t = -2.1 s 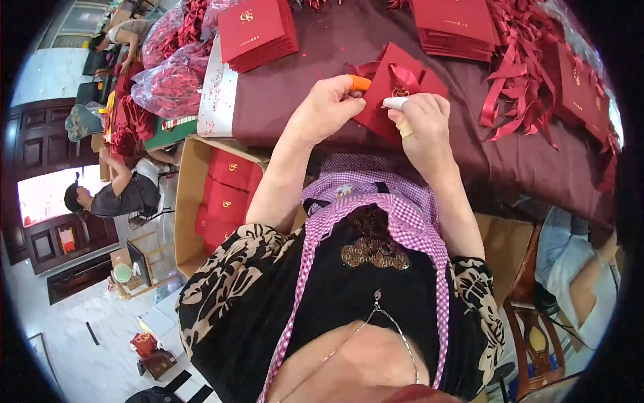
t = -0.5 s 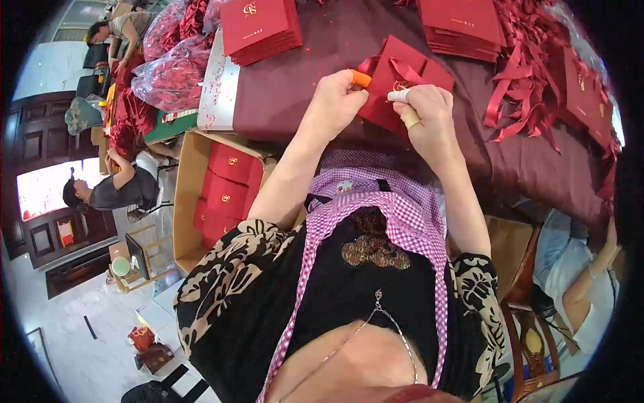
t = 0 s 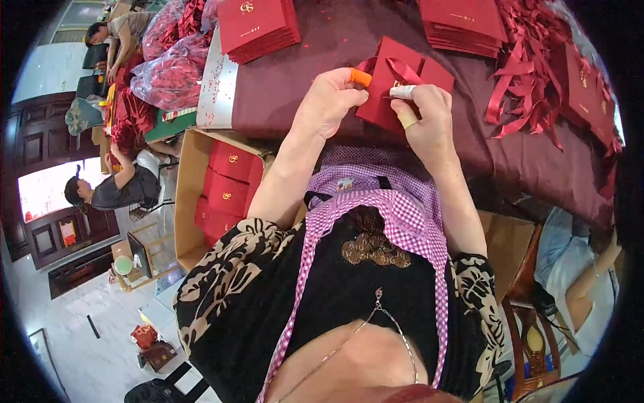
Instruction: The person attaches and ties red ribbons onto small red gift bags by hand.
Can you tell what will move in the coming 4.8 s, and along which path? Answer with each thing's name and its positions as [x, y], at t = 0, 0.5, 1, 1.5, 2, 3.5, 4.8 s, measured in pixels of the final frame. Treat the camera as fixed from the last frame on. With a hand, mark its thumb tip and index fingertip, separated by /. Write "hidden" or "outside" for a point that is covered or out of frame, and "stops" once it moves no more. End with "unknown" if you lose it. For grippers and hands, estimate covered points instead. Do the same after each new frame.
red paper gift bag with gold logo: [404, 85] [404, 86] [403, 87] [404, 82] [412, 80] [412, 86] [391, 83]
red satin ribbon: [402, 69] [402, 70] [400, 71] [404, 68] [397, 69] [405, 74] [387, 69]
left hand: [366, 96]/[372, 80] [368, 96]/[374, 81] [370, 95]/[374, 80] [371, 93]/[374, 81] [370, 91]/[377, 82] [365, 94]/[372, 85] [346, 90]/[353, 80]
right hand: [396, 102]/[400, 95] [397, 102]/[398, 95] [394, 102]/[395, 95] [390, 99]/[392, 95] [383, 108]/[385, 101] [376, 113]/[380, 101] [372, 110]/[380, 108]

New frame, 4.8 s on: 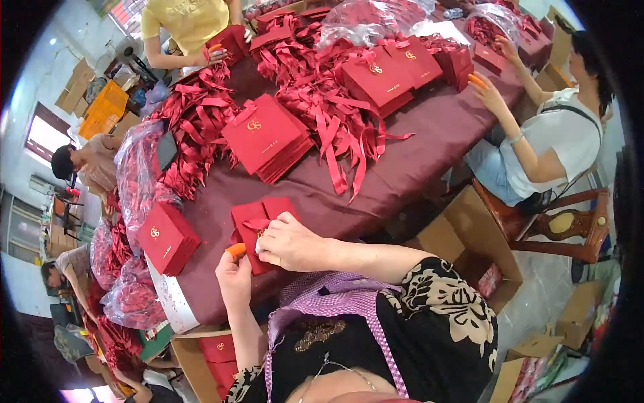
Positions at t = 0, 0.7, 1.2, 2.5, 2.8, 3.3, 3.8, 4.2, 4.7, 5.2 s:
red paper gift bag with gold logo: [265, 230] [285, 272] [297, 295] [289, 247] [267, 241] [278, 219] [275, 240] [279, 241] [275, 248] [280, 250]
red satin ribbon: [256, 224] [265, 271] [261, 280] [270, 213] [249, 217] [232, 214] [230, 223] [232, 226] [230, 232] [233, 232]
red satin ribbon: hidden hidden hidden hidden hidden hidden [357, 175] [353, 169] [333, 219] [340, 217]
left hand: [246, 254]/[245, 245] [252, 264]/[250, 259] [238, 263]/[227, 245] [258, 243]/[257, 232] [235, 236]/[237, 227] [245, 224]/[243, 220] [246, 239]/[240, 229] [252, 242]/[247, 229] stops
right hand: [264, 257]/[267, 253] [267, 266]/[258, 253] [291, 284]/[291, 283] [267, 191]/[271, 189] [299, 260]/[269, 237] [298, 215]/[289, 207] [359, 171]/[351, 166] [355, 186]/[353, 181] [266, 232]/[265, 226] [265, 230]/[266, 224]

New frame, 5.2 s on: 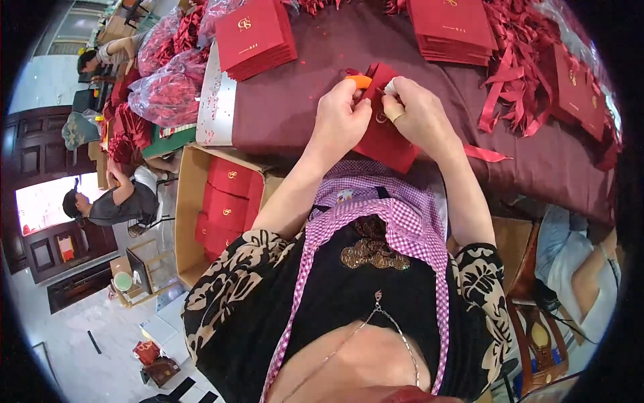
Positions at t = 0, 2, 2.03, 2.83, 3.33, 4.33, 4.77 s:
red paper gift bag with gold logo: [387, 126] [397, 137] [398, 137] [389, 123] [392, 107] [402, 97] [403, 99]
red satin ribbon: [349, 72] [365, 89] [369, 90] [350, 87] stops
red satin ribbon: [473, 151] [440, 127] [442, 128] [426, 106] [410, 82] [399, 78] [394, 81]
left hand: [365, 100]/[365, 84] [336, 87]/[330, 80] [347, 96]/[341, 90] [352, 105]/[348, 102] [351, 105]/[353, 97] [363, 116]/[364, 100] [361, 117]/[368, 104]
right hand: [389, 96]/[393, 91] [407, 86]/[403, 81] [408, 86]/[403, 80] [470, 133]/[473, 122] [457, 126]/[452, 106] [382, 122]/[387, 118] [383, 119]/[387, 116]

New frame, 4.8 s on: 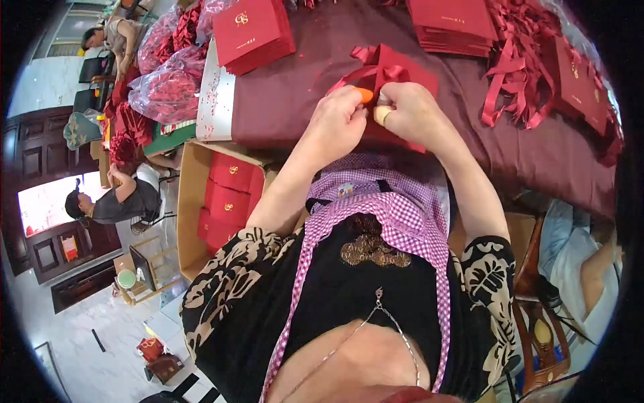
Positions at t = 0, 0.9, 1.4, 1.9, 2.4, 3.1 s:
red paper gift bag with gold logo: [402, 91] [386, 105] [377, 167] [395, 135] [392, 135] outside
red satin ribbon: [349, 77] [350, 78] [368, 101] [366, 89] [367, 82] hidden
red satin ribbon: [392, 73] [390, 76] [374, 150] [393, 108] [402, 102] hidden
left hand: [360, 109]/[367, 96] [362, 117]/[361, 112] [360, 134]/[360, 129] [348, 114]/[354, 101] [370, 119]/[382, 107] outside
right hand: [382, 111]/[386, 108] [388, 120]/[387, 103] [396, 154]/[393, 153] [398, 100]/[400, 94] [413, 74]/[426, 80] [444, 36]/[405, 3]

